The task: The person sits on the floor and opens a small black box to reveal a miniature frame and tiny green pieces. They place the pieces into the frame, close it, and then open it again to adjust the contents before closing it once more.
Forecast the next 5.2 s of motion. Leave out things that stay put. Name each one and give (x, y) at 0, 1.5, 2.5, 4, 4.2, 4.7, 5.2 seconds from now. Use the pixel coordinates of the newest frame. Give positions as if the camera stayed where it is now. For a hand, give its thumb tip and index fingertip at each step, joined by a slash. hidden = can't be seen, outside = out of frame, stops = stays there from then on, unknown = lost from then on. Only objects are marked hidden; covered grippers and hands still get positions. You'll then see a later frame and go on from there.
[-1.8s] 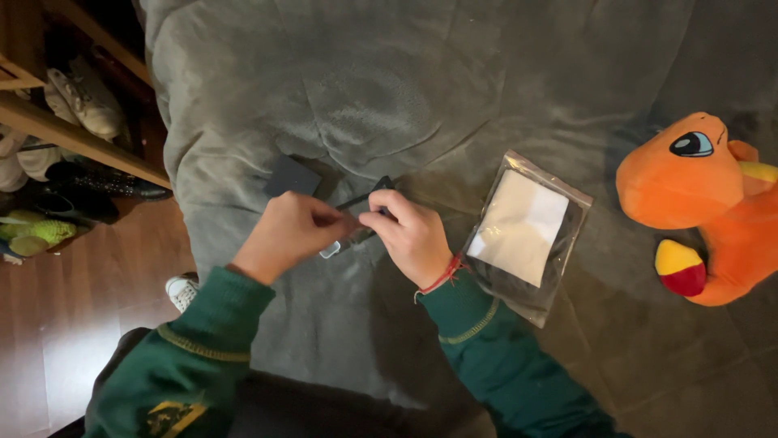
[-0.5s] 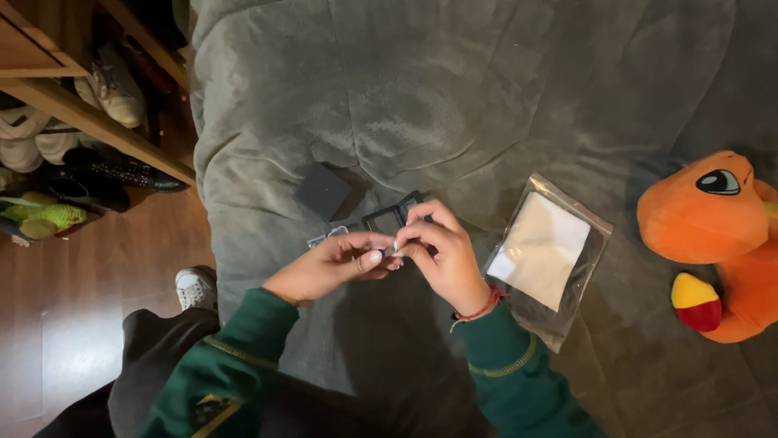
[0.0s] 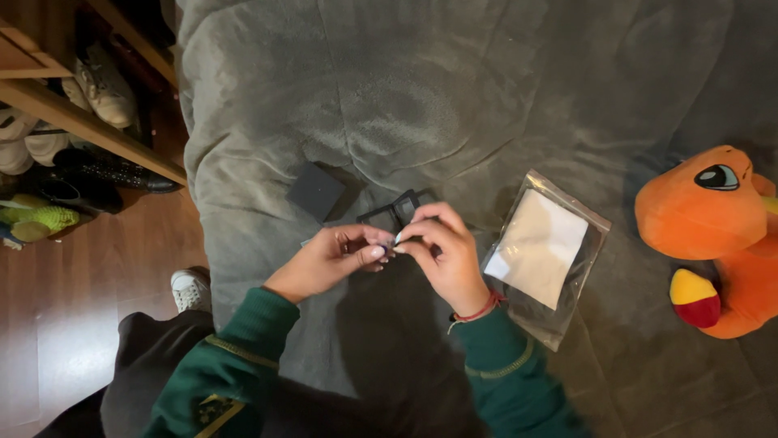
tiny clear plastic bag: (390, 248) (379, 229) (374, 228) hidden hidden hidden hidden
left hand: (377, 251)/(392, 241) (377, 236)/(377, 216) (374, 238)/(374, 218) (365, 241)/(370, 222) (365, 241)/(371, 221) (365, 238)/(370, 230) (362, 238)/(368, 228)
right hand: (404, 243)/(407, 236) (402, 258)/(421, 249) (406, 248)/(395, 192) (402, 246)/(398, 192) stops

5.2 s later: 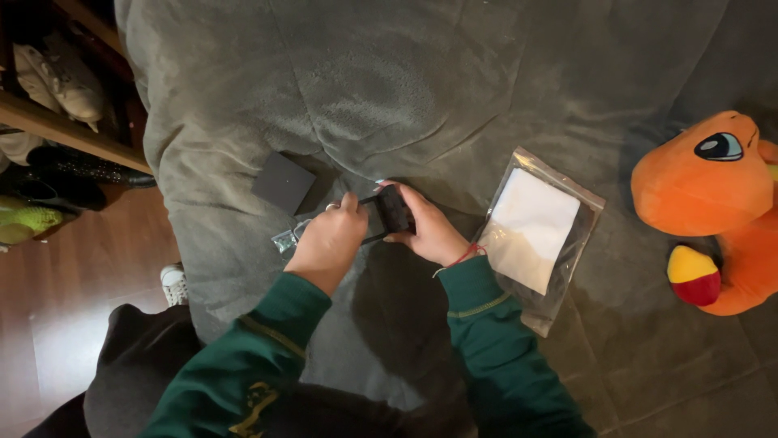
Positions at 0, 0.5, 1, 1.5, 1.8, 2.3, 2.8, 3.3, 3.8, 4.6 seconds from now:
tiny clear plastic bag: hidden hidden hidden hidden hidden hidden (363, 222) (358, 223) (358, 272) (319, 301)
left hand: (346, 229)/(351, 219) (342, 228)/(351, 220) (350, 226)/(352, 223) (345, 226)/(353, 220) (346, 226)/(351, 222) (348, 226)/(354, 220) (359, 236)/(361, 214) (344, 228)/(356, 220) (344, 288)/(354, 274) (314, 292)/(317, 288)
right hand: (385, 240)/(383, 184) (383, 238)/(383, 180) (386, 240)/(381, 185) (387, 239)/(385, 183) (385, 239)/(383, 184) (386, 240)/(387, 178) (389, 254)/(410, 177) (415, 268)/(436, 237) (364, 280)/(365, 274) (322, 299)/(326, 296)

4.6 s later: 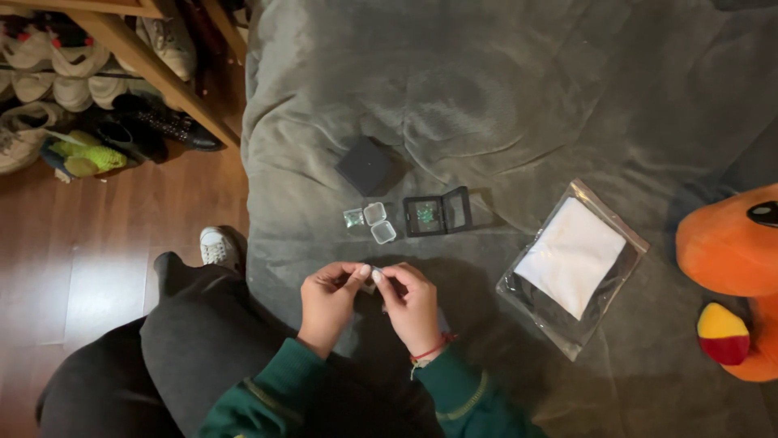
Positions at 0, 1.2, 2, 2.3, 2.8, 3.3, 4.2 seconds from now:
tiny clear plastic bag: (371, 279) (389, 263) (383, 269) hidden hidden hidden hidden
tiny plastic bag of green pieces: (354, 218) (371, 239) (387, 255) (391, 251) (381, 264) (376, 264) (381, 278)
left hand: (365, 270)/(366, 269) (361, 232)/(363, 226) (378, 251)/(363, 245) (375, 247)/(346, 253) (373, 265)/(358, 255) (364, 265)/(362, 253) (347, 261)/(344, 251)
right hand: (377, 276)/(380, 275) (401, 261)/(398, 260) (394, 258)/(393, 256) (401, 250)/(396, 251) (389, 262)/(392, 264) (391, 269)/(390, 266) (439, 251)/(455, 182)

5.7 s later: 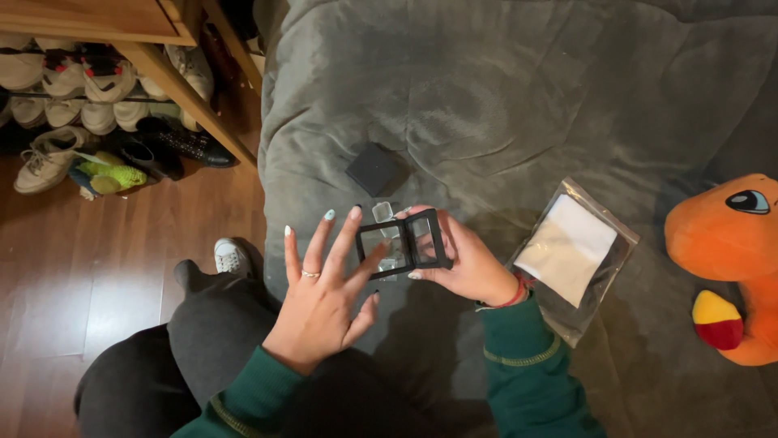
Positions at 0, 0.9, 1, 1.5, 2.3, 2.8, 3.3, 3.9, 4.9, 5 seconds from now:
left hand: (375, 299)/(383, 246) (371, 288)/(380, 237) (372, 289)/(381, 238) (389, 294)/(399, 242) (388, 307)/(398, 253) (378, 313)/(392, 261) (376, 312)/(388, 259) (374, 301)/(379, 243) (377, 296)/(385, 241) (379, 296)/(386, 241)

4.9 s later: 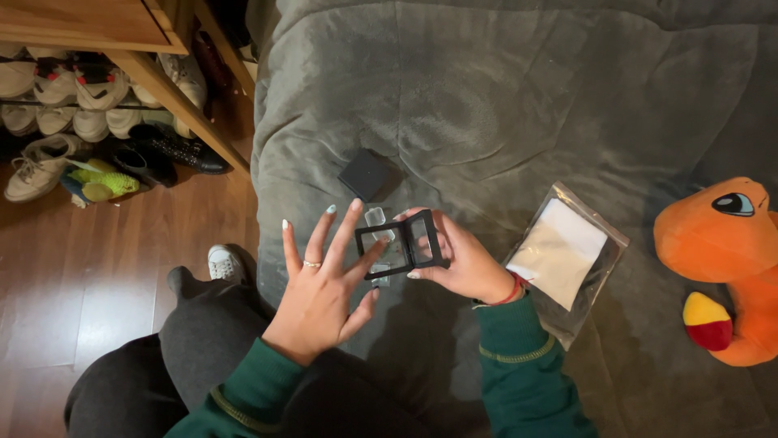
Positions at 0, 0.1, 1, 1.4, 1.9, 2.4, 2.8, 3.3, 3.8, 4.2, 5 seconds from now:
black hinged display frame: (399, 245) (399, 245) (397, 247) (391, 246) (384, 250) (389, 248) (400, 245) (417, 245) (421, 241) stops
bunch of tiny green pieces: hidden hidden (383, 251) (378, 252) (380, 251) (381, 250) (389, 249) (407, 248) hidden hidden hidden
left hand: (375, 297)/(383, 242) (377, 297)/(384, 241) (341, 254)/(365, 254) (351, 255)/(372, 247) (354, 255)/(373, 248) (353, 256)/(373, 250) (361, 253)/(382, 251) (383, 250)/(368, 226) (421, 303)/(432, 265) stops
right hand: (412, 278)/(405, 217) (413, 277)/(407, 215) (412, 279)/(402, 220) (408, 279)/(401, 213) (400, 282)/(387, 217) (408, 279)/(401, 215) (420, 278)/(411, 217) (432, 275)/(428, 217) (434, 272)/(431, 217) (435, 272)/(433, 217) (439, 271)/(439, 217)

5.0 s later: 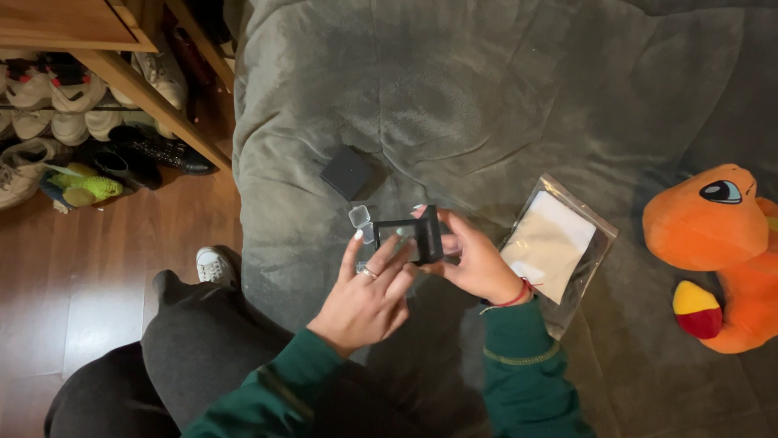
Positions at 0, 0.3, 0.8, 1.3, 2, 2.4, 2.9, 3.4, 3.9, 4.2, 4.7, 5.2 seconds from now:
black hinged display frame: (408, 238) (409, 238) (409, 241) (405, 243) (401, 248) (401, 250) (401, 225) (384, 205) (378, 217) (389, 227) (394, 233) (392, 237)
bunch of tiny green pieces: hidden (401, 241) (401, 245) (401, 245) (406, 247) (407, 247) (402, 226) (387, 207) (381, 219) (390, 230) (395, 235) (395, 238)
left hand: (401, 301)/(411, 267) (388, 280)/(387, 248) (376, 246)/(394, 246) (376, 247)/(393, 248) (376, 250)/(392, 248) (376, 251)/(391, 247) (373, 226)/(389, 228) (358, 207)/(375, 208) (351, 219)/(368, 218) (360, 228)/(377, 230) (362, 231)/(382, 238) (370, 235)/(379, 240)
right hand: (423, 267)/(421, 212) (429, 267)/(425, 211) (427, 270)/(421, 215) (425, 273)/(416, 212) (417, 276)/(402, 214) (414, 278)/(399, 213) (419, 256)/(417, 191) (418, 264)/(428, 229) (418, 248)/(421, 227) (427, 236)/(409, 238) (423, 241)/(412, 243) (419, 246)/(409, 245)

